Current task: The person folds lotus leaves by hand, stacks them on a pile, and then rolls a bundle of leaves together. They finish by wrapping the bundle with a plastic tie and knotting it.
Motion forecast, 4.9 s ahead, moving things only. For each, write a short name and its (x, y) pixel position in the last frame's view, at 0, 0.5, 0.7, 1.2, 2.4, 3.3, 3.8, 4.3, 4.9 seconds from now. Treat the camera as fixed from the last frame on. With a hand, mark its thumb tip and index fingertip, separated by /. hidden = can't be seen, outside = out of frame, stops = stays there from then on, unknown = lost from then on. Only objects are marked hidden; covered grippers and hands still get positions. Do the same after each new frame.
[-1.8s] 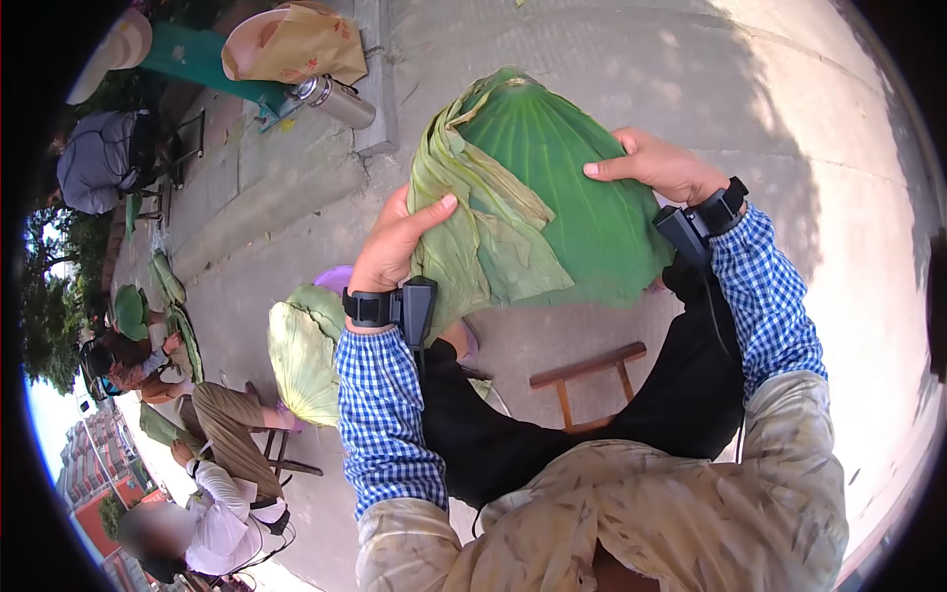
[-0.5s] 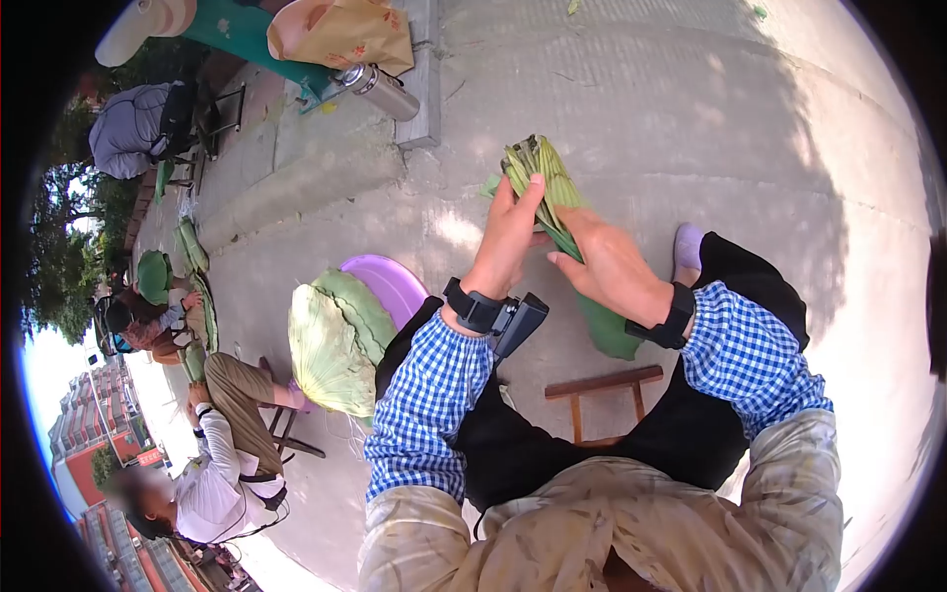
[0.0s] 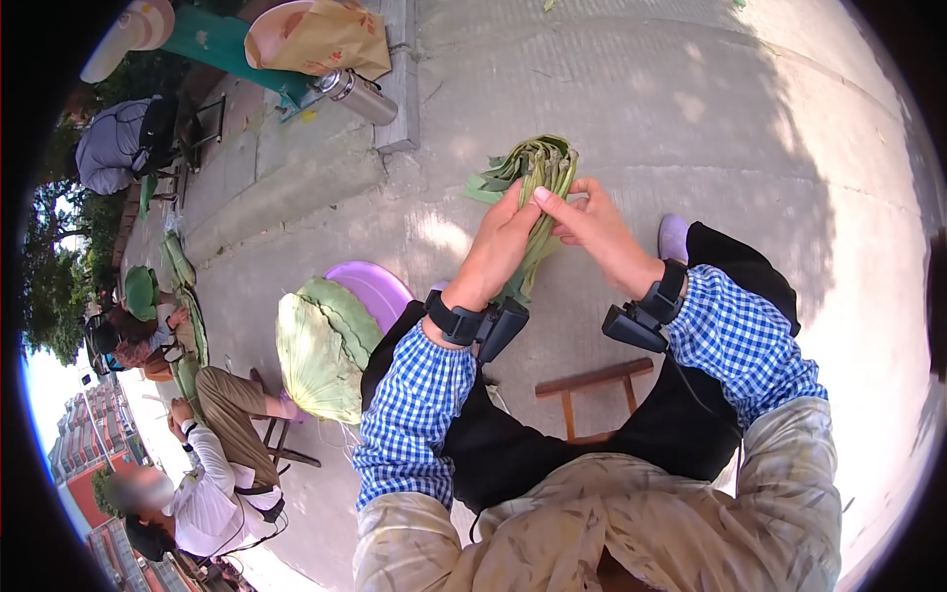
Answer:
bunch of green lotus leaves: (540, 189) (539, 215) (537, 213) (537, 190) (531, 239) (545, 232) (597, 233) (598, 213) (584, 217)
pale green lotus leaf: hidden hidden hidden hidden hidden hidden (509, 222) (497, 223) (514, 182)
left hand: (536, 193)/(549, 177) (542, 193)/(543, 183) (534, 190)/(540, 182) (540, 205)/(530, 180) (453, 221)/(474, 193) (500, 232)/(509, 209) (464, 237)/(471, 205) (458, 221)/(455, 197) (497, 220)/(461, 175)
right hand: (540, 191)/(560, 191) (547, 207)/(561, 206) (548, 211)/(560, 202) (545, 219)/(561, 197) (588, 228)/(576, 223) (577, 233)/(572, 224) (621, 205)/(616, 189) (626, 188)/(621, 173) (615, 199)/(607, 182)

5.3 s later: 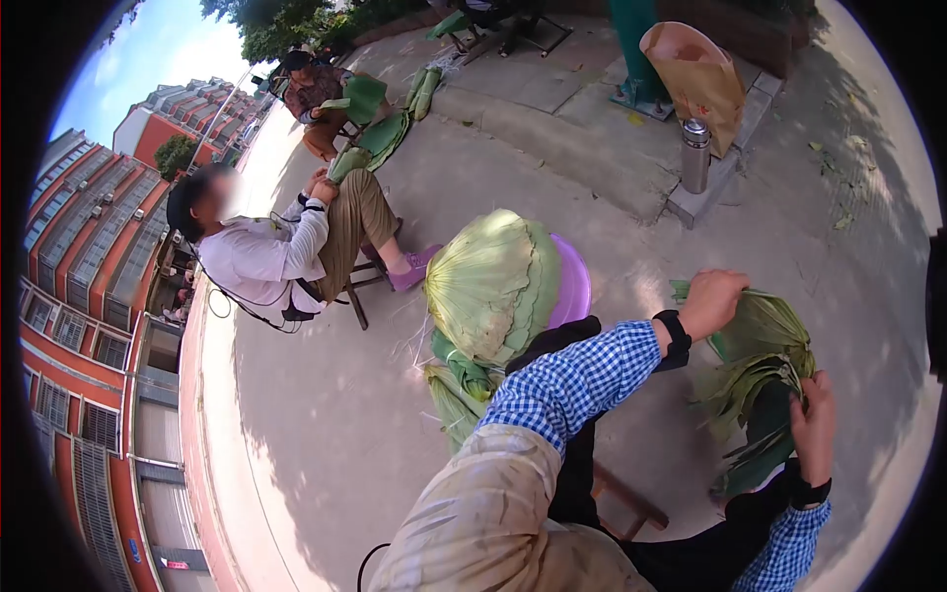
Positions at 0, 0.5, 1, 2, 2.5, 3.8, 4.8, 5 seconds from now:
bunch of green lotus leaves: (762, 392) (734, 383) (752, 351) (758, 369) (755, 388) (731, 371) (741, 385) (751, 410)
pale green lotus leaf: (762, 323) (726, 306) (738, 295) (738, 313) (736, 330) (710, 334) (681, 312) (681, 278)
left hand: (735, 295)/(741, 291) (720, 284)/(731, 270) (711, 279)/(719, 268) (720, 295)/(723, 289) (721, 310)/(724, 303) (707, 340)/(708, 334) (689, 256)/(690, 249) (683, 206)/(681, 199)
right hand: (797, 401)/(803, 386) (772, 381)/(775, 361) (793, 358)/(797, 340) (800, 376)/(804, 357) (799, 382)/(801, 364) (785, 353)/(780, 344) (773, 372)/(770, 361) (777, 395)/(776, 388)

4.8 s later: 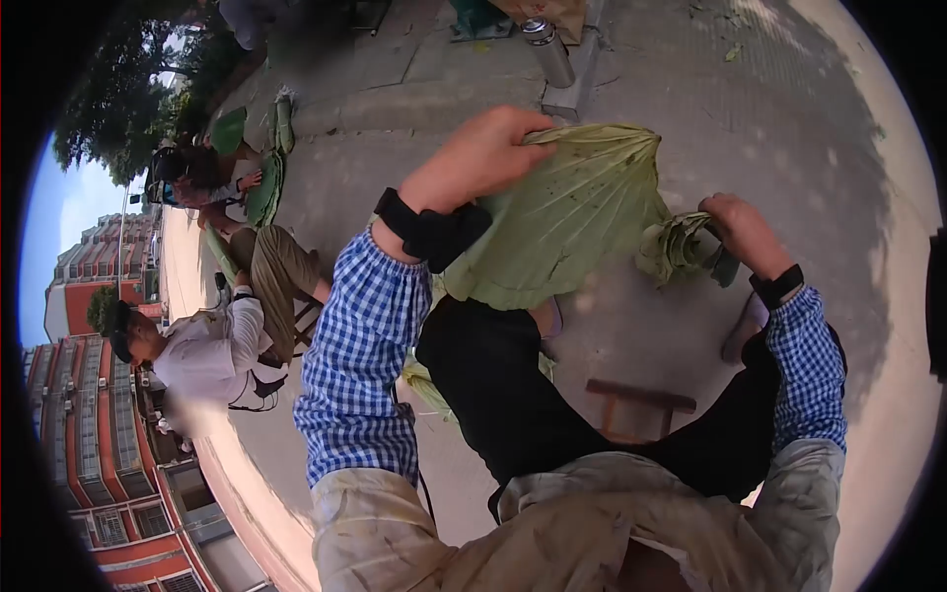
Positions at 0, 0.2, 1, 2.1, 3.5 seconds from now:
bunch of green lotus leaves: (688, 246) (711, 266) (720, 259) (679, 257) (686, 263)
pale green lotus leaf: (559, 207) (553, 173) (473, 131) (386, 274) (380, 279)
left hand: (551, 146)/(552, 139) (518, 102)/(517, 96) (407, 81)/(409, 80) (401, 311)/(386, 313) (696, 225)/(690, 205)
right hand: (715, 218)/(707, 209) (732, 240)/(727, 233) (743, 237)/(737, 222) (723, 221)/(718, 210) (709, 201)/(704, 186)

